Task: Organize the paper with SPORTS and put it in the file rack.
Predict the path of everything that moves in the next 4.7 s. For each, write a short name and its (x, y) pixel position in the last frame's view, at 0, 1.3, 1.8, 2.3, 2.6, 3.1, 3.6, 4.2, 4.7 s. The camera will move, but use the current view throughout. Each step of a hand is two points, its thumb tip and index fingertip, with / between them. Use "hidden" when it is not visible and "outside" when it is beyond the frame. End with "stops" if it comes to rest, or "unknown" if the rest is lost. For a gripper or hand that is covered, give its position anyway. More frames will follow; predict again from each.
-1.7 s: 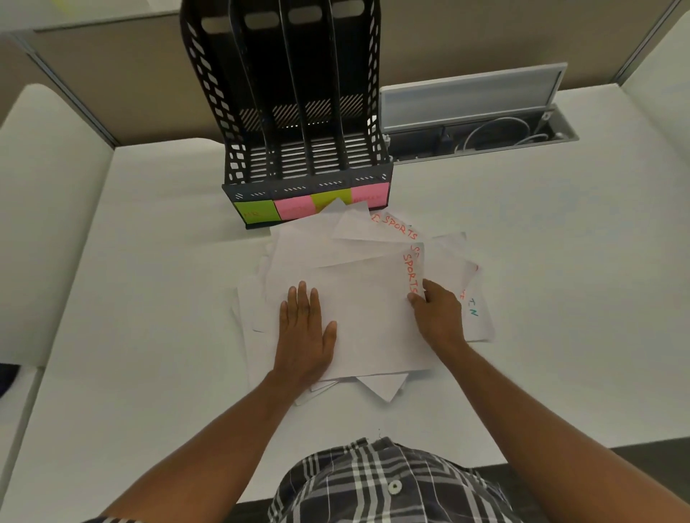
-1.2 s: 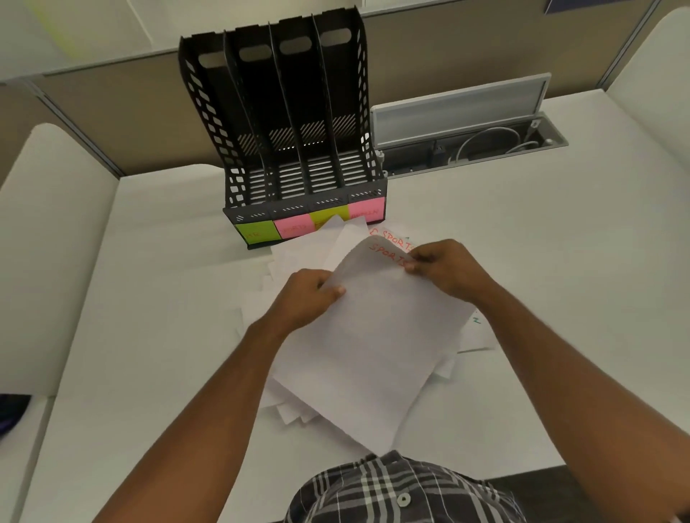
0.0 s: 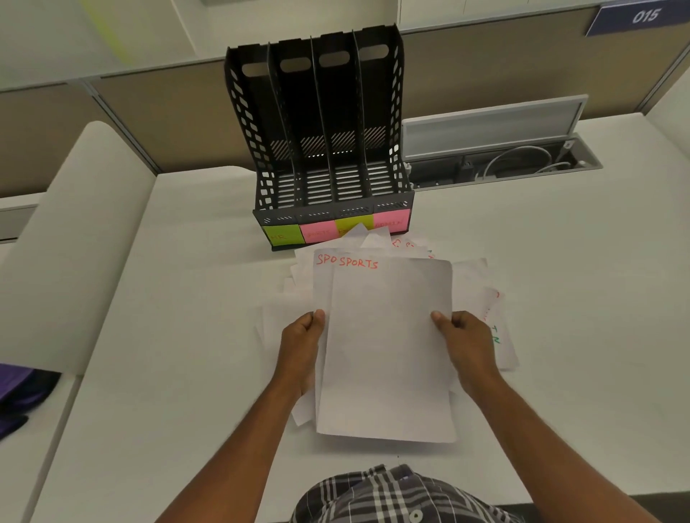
white papers marked SPORTS: (384, 347) (330, 372) (318, 371) (305, 371) (364, 341) (342, 350) (338, 352) (438, 332) (444, 338)
white paper marked FINANCE: hidden (480, 339) (480, 339) (480, 339) (480, 339) (427, 306) (451, 306) hidden hidden
left hand: (323, 314)/(332, 328) (282, 340)/(287, 317) unknown
right hand: (437, 310)/(440, 326) (480, 318)/(480, 314) (468, 319)/(494, 311) (456, 316)/(461, 310) (427, 323)/(420, 317) (484, 327)/(499, 324) (507, 309)/(517, 304) (467, 332)/(471, 330) (479, 337)/(486, 335)

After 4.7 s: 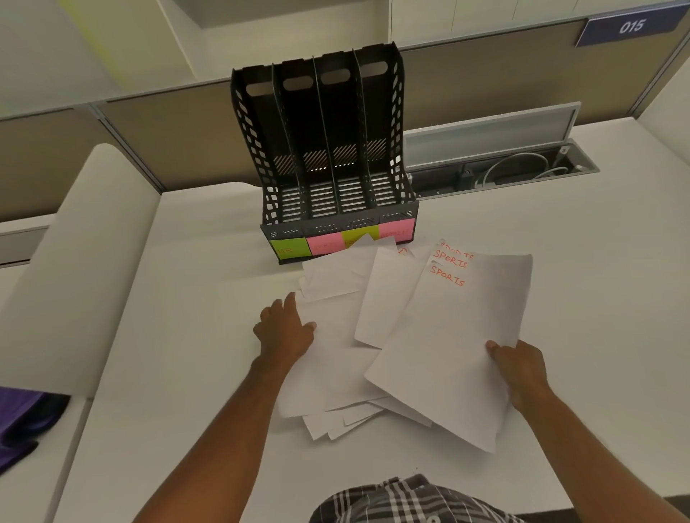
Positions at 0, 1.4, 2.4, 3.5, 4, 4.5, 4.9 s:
white papers marked SPORTS: (455, 345) (429, 344) (383, 350) (543, 315) (529, 306) (449, 332) (420, 338)
white paper marked FINANCE: hidden (497, 313) (497, 313) (348, 280) (355, 325) (345, 334) (355, 337)
left hand: (312, 320)/(291, 296) (275, 328)/(275, 325) (351, 347)/(334, 321) (284, 317)/(285, 318) (279, 340)/(282, 334) (304, 346)/(296, 342) (356, 311)/(363, 312)
right hand: (490, 343)/(496, 340) (465, 330)/(466, 325) (422, 313)/(412, 326) (561, 345)/(563, 345) (546, 332)/(546, 326) (485, 335)/(485, 323) (453, 340)/(451, 322)

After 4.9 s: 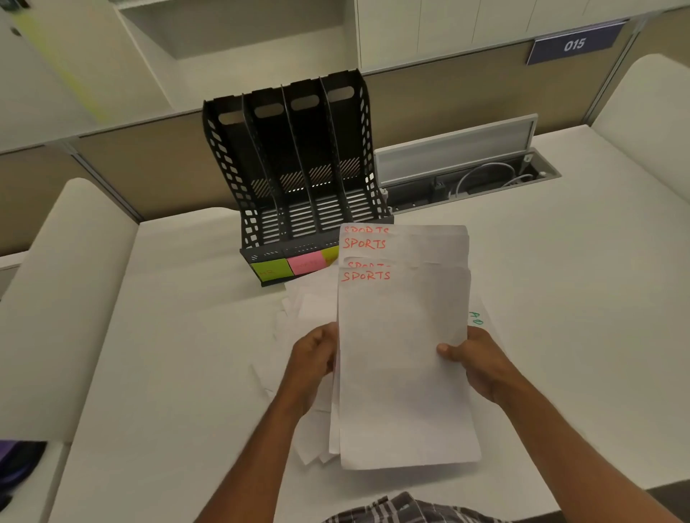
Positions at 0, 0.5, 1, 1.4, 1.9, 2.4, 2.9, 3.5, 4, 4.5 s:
white papers marked SPORTS: (404, 350) (373, 355) (246, 352) (265, 361) (274, 354) (258, 357) (261, 355) (229, 369) (230, 372) (330, 362)
white paper marked FINANCE: (341, 354) (353, 357) (366, 360) (357, 357) (375, 385) (374, 372) (374, 372) (374, 372) (364, 401) (407, 372)
white paper marked HR: hidden hidden hidden hidden (371, 353) (377, 310) (381, 300) (377, 307) (367, 317) (367, 317)
white paper marked HR: hidden hidden hidden hidden hidden hidden hidden (417, 274) (414, 303) (414, 303)
left hand: (339, 329)/(347, 329) (322, 348)/(321, 336) (254, 365)/(252, 352) (263, 355)/(260, 341) (256, 362)/(253, 341) (245, 366)/(239, 345) (243, 370)/(238, 349) (236, 373)/(228, 354) (243, 377)/(235, 357) (292, 360)/(295, 341)
right hand: (437, 349)/(433, 332) (408, 373)/(391, 344) (450, 350)/(446, 343) (411, 352)/(409, 357) (409, 377)/(424, 375) (425, 333)/(423, 339) (452, 293)/(443, 289) (473, 296)/(476, 282) (427, 356)/(423, 345) (399, 318)/(396, 312)

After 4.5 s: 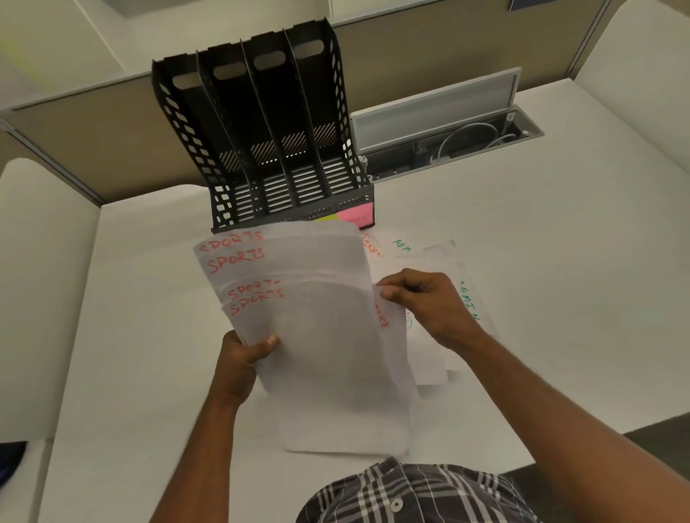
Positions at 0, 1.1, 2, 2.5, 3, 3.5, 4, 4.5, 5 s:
white papers marked SPORTS: (315, 340) (235, 376) (241, 336) (304, 361) (290, 371) (290, 370) (300, 365) (250, 361) (287, 365)
white paper marked FINANCE: (390, 350) (334, 362) (368, 344) (379, 340) (369, 338) (369, 338) (369, 338) (359, 326) (352, 317)
white paper marked HR: (348, 293) (348, 293) (359, 278) (363, 272) (355, 279) (355, 279) (355, 279) (344, 277) (336, 276)
white paper marked HR: (426, 350) (426, 350) hidden hidden (419, 311) (431, 318) (417, 297) (351, 321) (375, 268)
left hand: (276, 341)/(277, 321) (228, 367)/(209, 340) (233, 347)/(227, 323) (268, 365)/(262, 344) (260, 373)/(250, 345) (260, 372)/(248, 342) (269, 364)/(254, 338) (259, 367)/(245, 342) (262, 365)/(246, 336)
right hand: (383, 291)/(379, 285) (377, 329)/(374, 332) (413, 303)/(411, 305) (403, 302)/(403, 283) (435, 295)/(428, 271) (421, 282)/(443, 264) (409, 305)/(403, 291) (351, 376)/(333, 360) (376, 301)/(389, 283)

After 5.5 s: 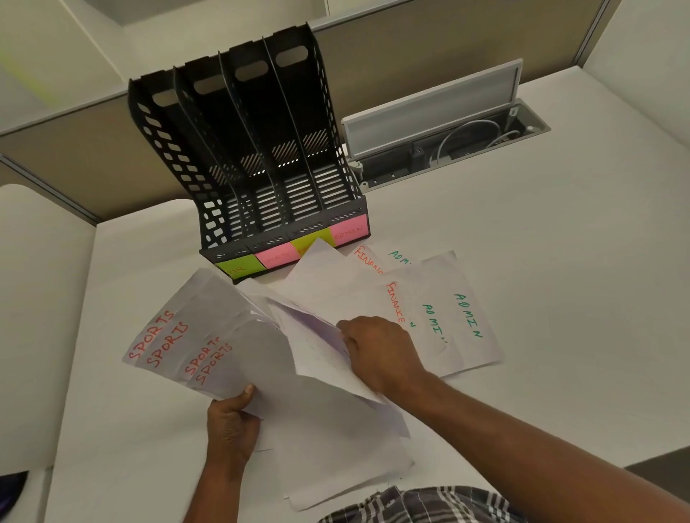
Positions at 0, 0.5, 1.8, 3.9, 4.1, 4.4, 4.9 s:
white papers marked SPORTS: (275, 390) (284, 387) (326, 361) (277, 309) (245, 240) (190, 120) (224, 166)
white paper marked FINANCE: (351, 343) (354, 352) hidden (317, 378) stops
white paper marked HR: (323, 345) (376, 309) hidden hidden hidden hidden hidden
left hand: (255, 389)/(237, 360) (257, 388)/(240, 360) (256, 343)/(275, 337) (229, 288)/(226, 277) unknown
right hand: (348, 335)/(346, 345) (364, 296)/(365, 313) (325, 300)/(320, 305) unknown

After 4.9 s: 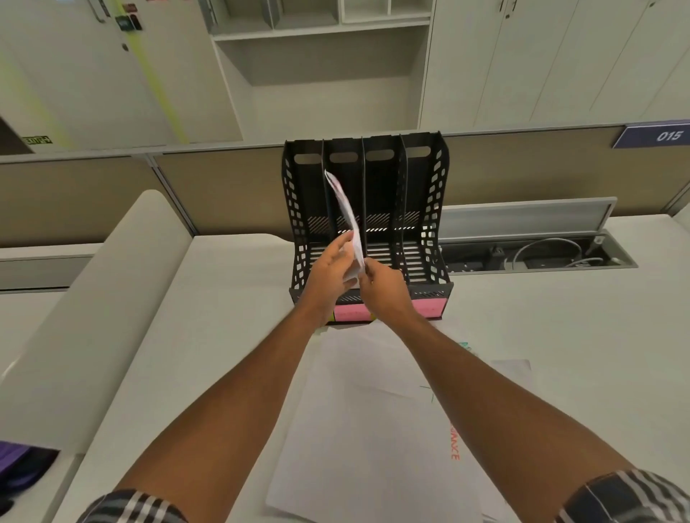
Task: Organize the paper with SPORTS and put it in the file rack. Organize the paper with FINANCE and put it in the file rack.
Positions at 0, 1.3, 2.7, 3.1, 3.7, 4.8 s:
white papers marked SPORTS: (347, 226) (351, 241) stops
white paper marked FINANCE: (367, 453) (396, 477) (368, 491) (361, 491) (435, 469) (346, 493)
white paper marked FINANCE: (436, 343) (436, 343) (431, 324) (454, 333) (470, 398) (346, 386)
white paper marked HR: hidden (517, 442) (517, 442) (517, 442) (517, 442) (484, 422)
left hand: (352, 247)/(356, 236) (313, 454)/(295, 408) (337, 430)/(351, 427) (334, 428)/(338, 429) (379, 409)/(387, 405) (300, 441)/(307, 432)
right hand: (365, 274)/(361, 277) (479, 455)/(470, 440) (457, 319)/(448, 309) (507, 294)/(493, 281) (446, 318)/(426, 313) (485, 417)/(516, 405)

